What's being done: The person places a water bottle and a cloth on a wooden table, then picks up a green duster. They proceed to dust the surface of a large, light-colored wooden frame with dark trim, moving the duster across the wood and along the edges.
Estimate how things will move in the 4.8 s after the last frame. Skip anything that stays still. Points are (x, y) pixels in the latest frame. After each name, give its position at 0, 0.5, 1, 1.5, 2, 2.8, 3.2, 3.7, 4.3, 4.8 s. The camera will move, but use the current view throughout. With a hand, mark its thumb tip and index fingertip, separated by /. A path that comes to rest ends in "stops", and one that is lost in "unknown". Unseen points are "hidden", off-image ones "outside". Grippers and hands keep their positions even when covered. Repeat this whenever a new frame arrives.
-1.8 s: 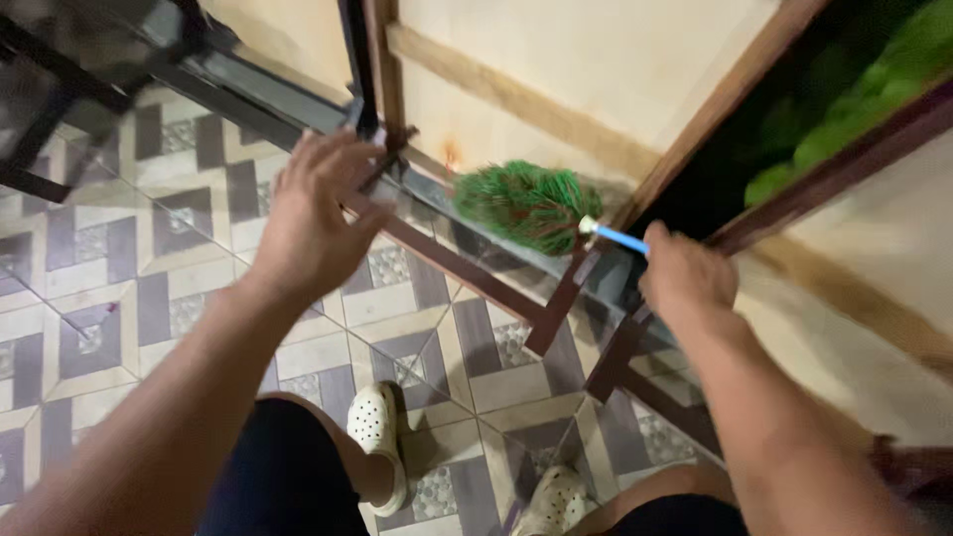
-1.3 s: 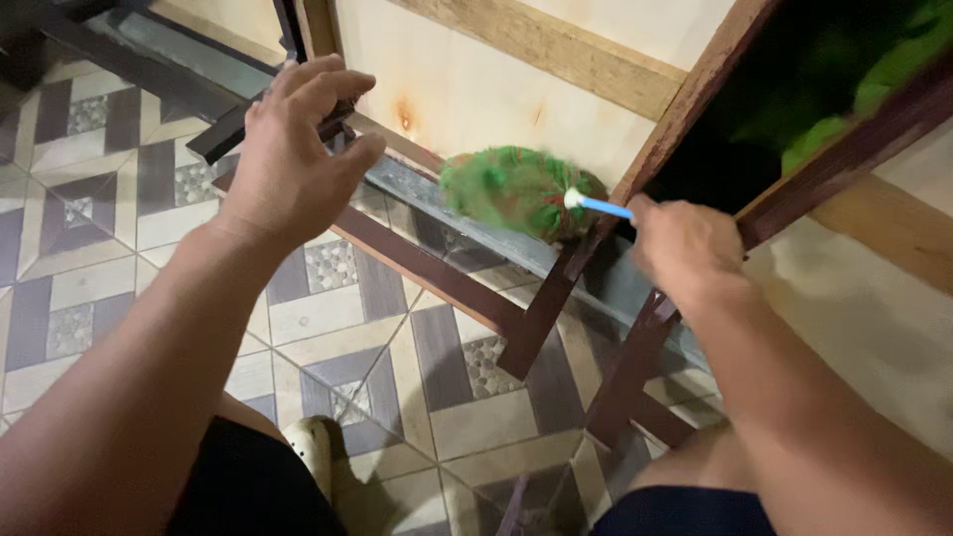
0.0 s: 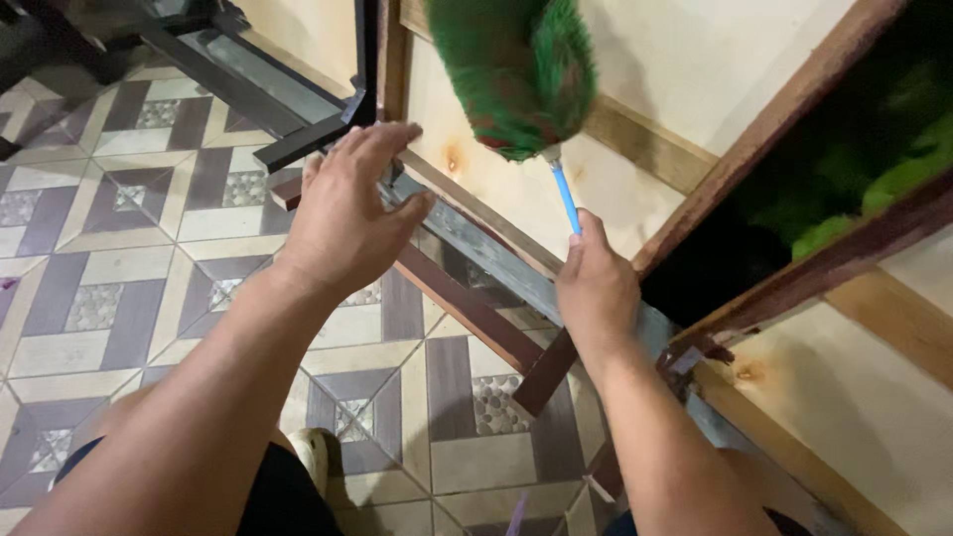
green duster with blue handle: (518, 89) (462, 89) (465, 164) (459, 153) (524, 142) (622, 218) (568, 260) (465, 176) (542, 207) (629, 269)
left hand: (426, 199)/(410, 128) (398, 168)/(360, 71) (391, 156)/(362, 76) (387, 169)/(355, 87) (484, 202)/(447, 101) (625, 307)/(622, 220) (460, 213)/(442, 156) (402, 183)/(357, 92) (477, 182)/(452, 107) (630, 251)/(607, 204)
right hand: (572, 252)/(574, 231) (530, 228)/(526, 212) (516, 200)/(510, 200) (515, 195)/(508, 180) (621, 273)/(606, 234) (715, 331)/(689, 291) (645, 323)/(623, 292) (531, 301)/(523, 279) (645, 285)/(638, 267) (745, 340)/(730, 323)

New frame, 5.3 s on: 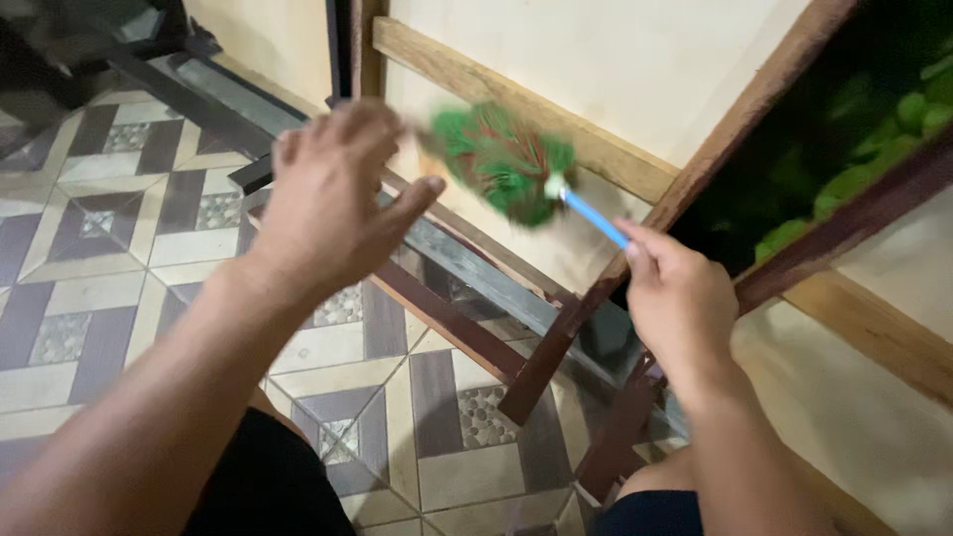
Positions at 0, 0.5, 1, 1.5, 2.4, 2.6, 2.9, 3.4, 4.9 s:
green duster with blue handle: (506, 164) (518, 57) (461, 29) (530, 47) (721, 39) (602, 95) (521, 56) (552, 9) outside
left hand: (439, 171)/(409, 152) (255, 153)/(216, 107) (244, 127)/(161, 43) (336, 116)/(295, 35) (504, 200)/(468, 110) (472, 192)/(440, 94) (392, 178)/(341, 55) (301, 108)/outside unknown
right hand: (634, 253)/(626, 228) (579, 184)/(574, 160) (555, 107)/(556, 88) (588, 142)/(587, 120) (762, 255)/(754, 226) (738, 222)/(728, 196) (646, 147)/(640, 123) (572, 45)/(563, 18) unknown

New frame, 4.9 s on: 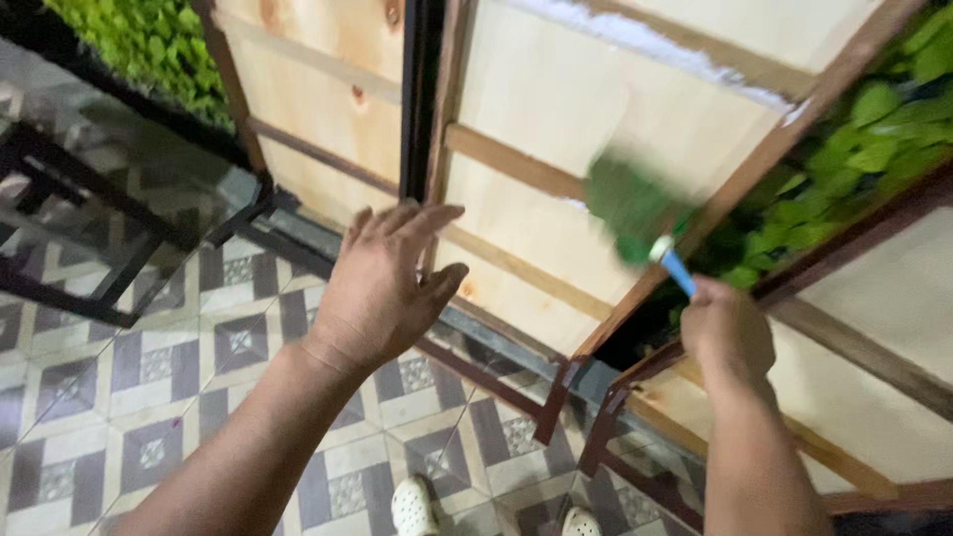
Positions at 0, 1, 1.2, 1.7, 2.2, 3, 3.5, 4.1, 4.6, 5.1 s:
green duster with blue handle: (637, 211) outside outside (759, 48) (558, 27) outside (212, 43) outside outside outside
left hand: (459, 270)/(450, 209) (638, 262)/(602, 203) (580, 259)/(553, 205) (419, 238)/(406, 167) (324, 242)/(304, 171) (232, 166)/(214, 112) (52, 153)/(23, 81) (90, 80)/(81, 46) (134, 28)/outside outside
right hand: (705, 285)/(702, 266) outside outside (842, 177)/(833, 157) (605, 203)/(609, 194) (436, 134)/(436, 132) (276, 161)/(284, 142) (339, 57)/(346, 39) (367, 16)/outside outside

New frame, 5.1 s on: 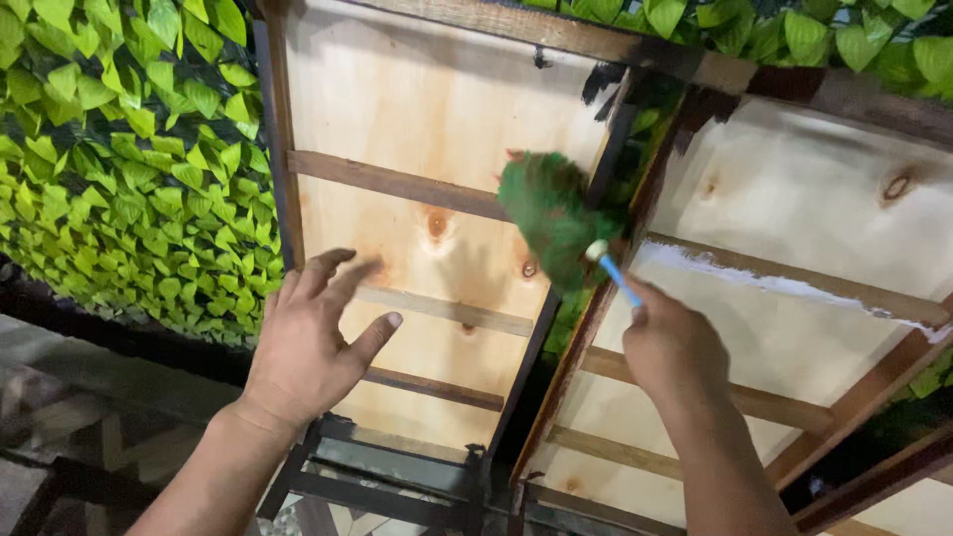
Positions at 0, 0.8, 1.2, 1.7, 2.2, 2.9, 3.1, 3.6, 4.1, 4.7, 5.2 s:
green duster with blue handle: (558, 220) (565, 132) (554, 133) (470, 176) (455, 139) (357, 172) (348, 95) (328, 99) (389, 266) (527, 329) (553, 268)
left hand: (391, 318)/(366, 266) (371, 319)/(342, 267) (337, 327)/(306, 293) (314, 332)/(285, 289) (305, 315)/(270, 265) (263, 346)/(234, 302) (236, 348)/(198, 298) (190, 377)/(149, 324) (235, 391)/(219, 349) (388, 439)/(367, 393) (442, 465)/(427, 422)
right hand: (641, 308)/(631, 265) (610, 270)/(603, 234) (593, 263)/(584, 228) (556, 249)/(540, 219) (523, 232)/(508, 207) (454, 190)/(447, 177) (424, 182)/(415, 160) (413, 179)/(404, 154) (463, 295)/(448, 275) (602, 387)/(589, 363) (625, 376)/(611, 345)

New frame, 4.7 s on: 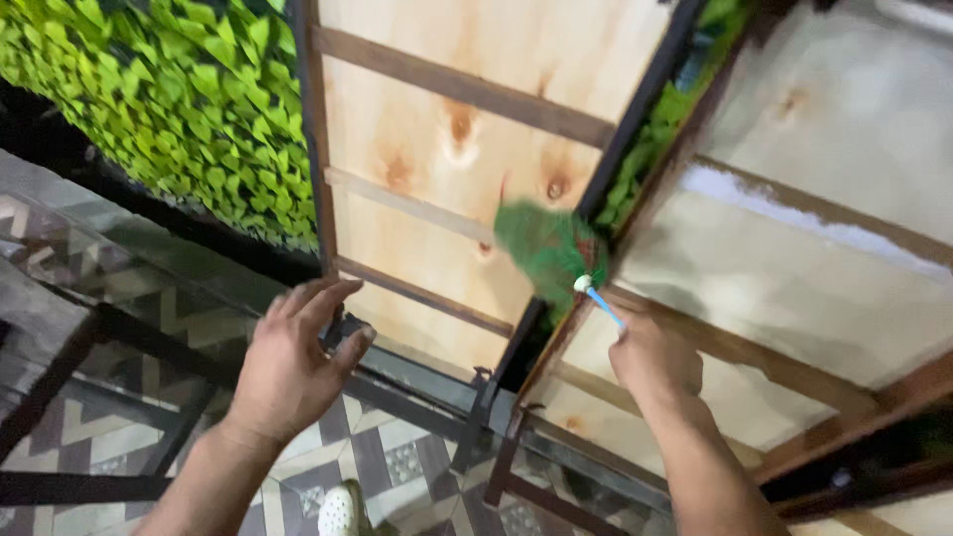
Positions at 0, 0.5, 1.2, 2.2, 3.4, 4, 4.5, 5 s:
green duster with blue handle: (554, 253) (596, 179) (535, 195) (371, 180) (464, 269) (505, 324) (508, 297) (542, 297)
left hand: (367, 334)/(352, 282) (422, 372)/(412, 324) (339, 370)/(336, 325) (244, 226)/(244, 186) (338, 317)/(331, 269) (407, 388)/(407, 346) (415, 379)/(419, 350) (424, 379)/(426, 351)
right hand: (629, 330)/(619, 302) (658, 320)/(649, 283) (579, 316)/(574, 279) (426, 257)/(426, 236) (512, 370)/(515, 364) (564, 412)/(568, 388) (553, 387)/(554, 368) (562, 379)/(563, 359)

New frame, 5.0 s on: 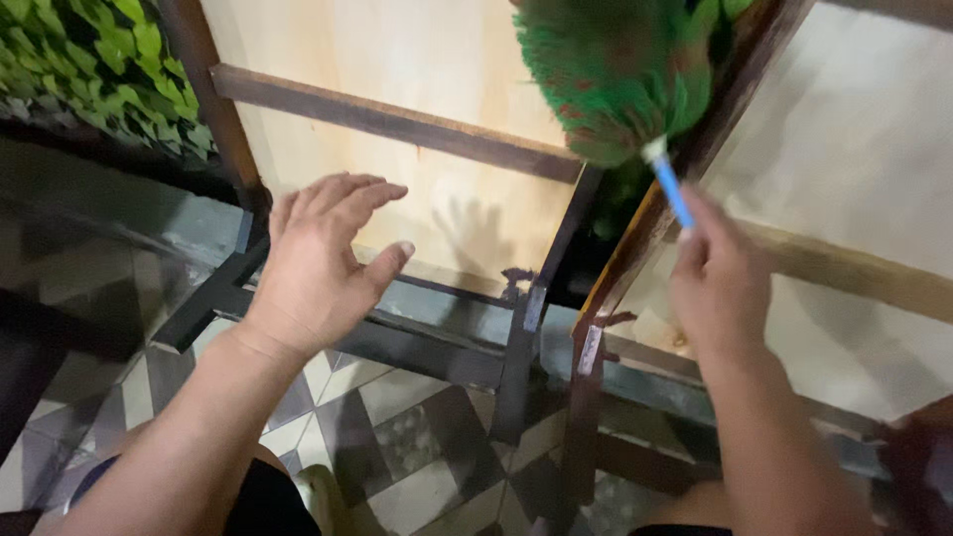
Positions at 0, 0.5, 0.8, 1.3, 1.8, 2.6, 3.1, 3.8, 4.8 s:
green duster with blue handle: (622, 74) (549, 181) (562, 150) (566, 110) (607, 63) (442, 38) (360, 78) (355, 70) (390, 157)
left hand: (402, 252)/(396, 191) (401, 267)/(379, 216) (404, 281)/(387, 226) (402, 285)/(380, 229) (394, 273)/(361, 211) (357, 291)/(327, 237) (346, 282)/(312, 228) (343, 281)/(309, 229) (364, 269)/(284, 205)
right hand: (676, 236)/(672, 199) (697, 260)/(692, 232) (686, 245)/(682, 218) (681, 218)/(676, 186) (655, 182)/(645, 145) (534, 139)/(517, 106) (488, 105)/(472, 90) (502, 91)/(472, 73) (520, 197)/(495, 180)

